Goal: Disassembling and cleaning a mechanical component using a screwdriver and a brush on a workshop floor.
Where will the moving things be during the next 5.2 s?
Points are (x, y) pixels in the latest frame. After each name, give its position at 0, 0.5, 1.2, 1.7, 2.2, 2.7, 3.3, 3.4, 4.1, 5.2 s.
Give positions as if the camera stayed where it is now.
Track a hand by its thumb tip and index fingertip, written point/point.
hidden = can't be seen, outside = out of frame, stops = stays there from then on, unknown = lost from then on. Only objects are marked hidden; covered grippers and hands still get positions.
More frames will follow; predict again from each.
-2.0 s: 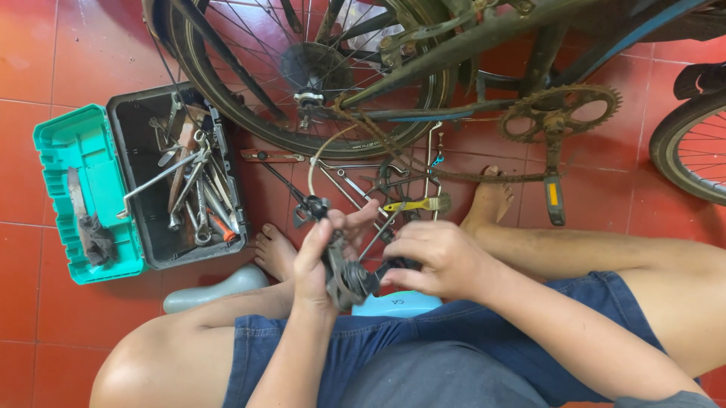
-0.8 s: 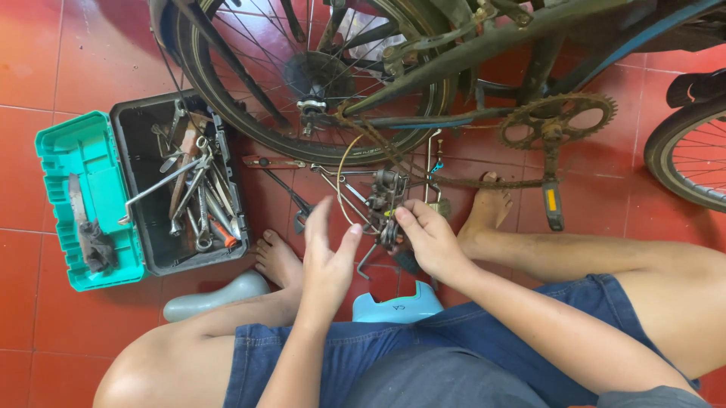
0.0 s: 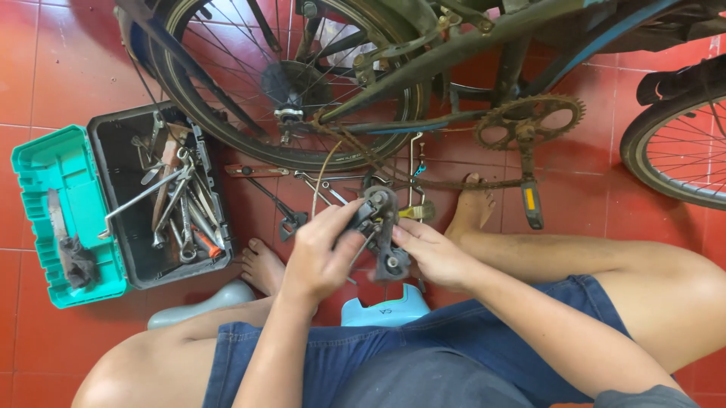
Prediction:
black rear derailleur: (380, 227) (399, 232) (364, 248) (352, 227) (340, 229) (351, 236) (367, 252) (373, 258) (373, 268) (338, 235)
left hand: (361, 229)/(366, 203) (344, 217)/(362, 215) (330, 207)/(341, 209) (305, 210)/(312, 201) (302, 201)/(314, 190) (319, 226)/(334, 225) (342, 233)/(346, 236) (359, 243)/(352, 247) (360, 254)/(350, 260) (330, 229)/(332, 213)
right hand: (389, 228)/(371, 232) (407, 239)/(394, 245) (378, 259)/(376, 238) (384, 213)/(386, 199) (382, 223)/(382, 208) (381, 253)/(372, 222) (376, 273)/(371, 250) (385, 275)/(377, 254) (384, 280)/(376, 260) (375, 250)/(371, 230)

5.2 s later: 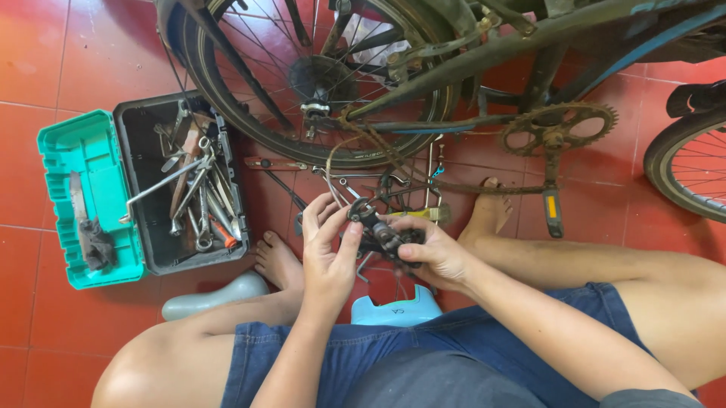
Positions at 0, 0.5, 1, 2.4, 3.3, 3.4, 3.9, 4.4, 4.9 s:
black rear derailleur: (380, 233) (367, 234) (318, 220) (338, 205) (346, 222) (346, 222) (326, 228) (334, 235) (351, 261)
orange-handled screwdriver: hidden hidden (396, 242) (398, 239) (398, 229) (397, 223) (364, 229) (355, 216) (374, 209)
left hand: (356, 226)/(358, 210) (355, 228)/(357, 213) (327, 225)/(323, 219) (354, 229)/(353, 223) (384, 217)/(399, 200) (367, 198)/(360, 169) (332, 220)/(318, 204) (345, 221)/(338, 221) (330, 214)/(336, 220)
right hand: (397, 250)/(393, 229) (367, 255)/(370, 235) (401, 235)/(403, 221) (402, 242)/(401, 241) (399, 236)/(396, 231) (397, 230)/(393, 222) (360, 244)/(349, 235) (353, 228)/(360, 226) (382, 222)/(376, 206)

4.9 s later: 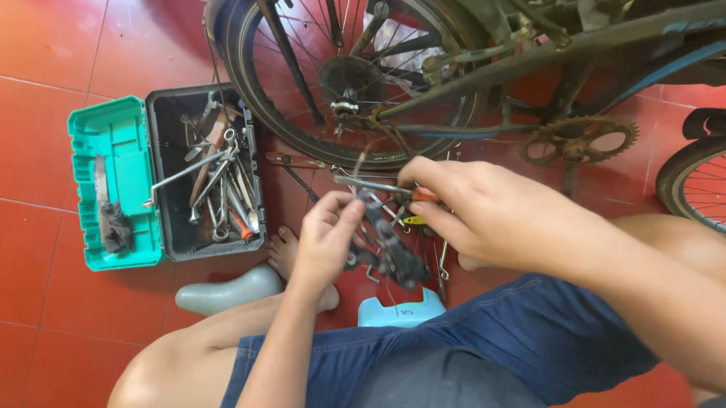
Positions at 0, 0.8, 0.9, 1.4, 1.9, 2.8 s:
black rear derailleur: (388, 244) (392, 226) (393, 226) (386, 235) (388, 235) (392, 229)
orange-handled screwdriver: (415, 194) (436, 211) (434, 214) (426, 222) (430, 231) (441, 239)
left hand: (359, 203)/(363, 210) (378, 223)/(381, 215) (378, 223)/(381, 215) (378, 226)/(379, 220) (381, 228)/(383, 222) (390, 231)/(390, 234)
right hand: (420, 208)/(414, 193) (450, 223)/(447, 217) (447, 227)/(441, 218) (450, 239)/(434, 224) (440, 245)/(438, 239) (445, 248)/(436, 245)

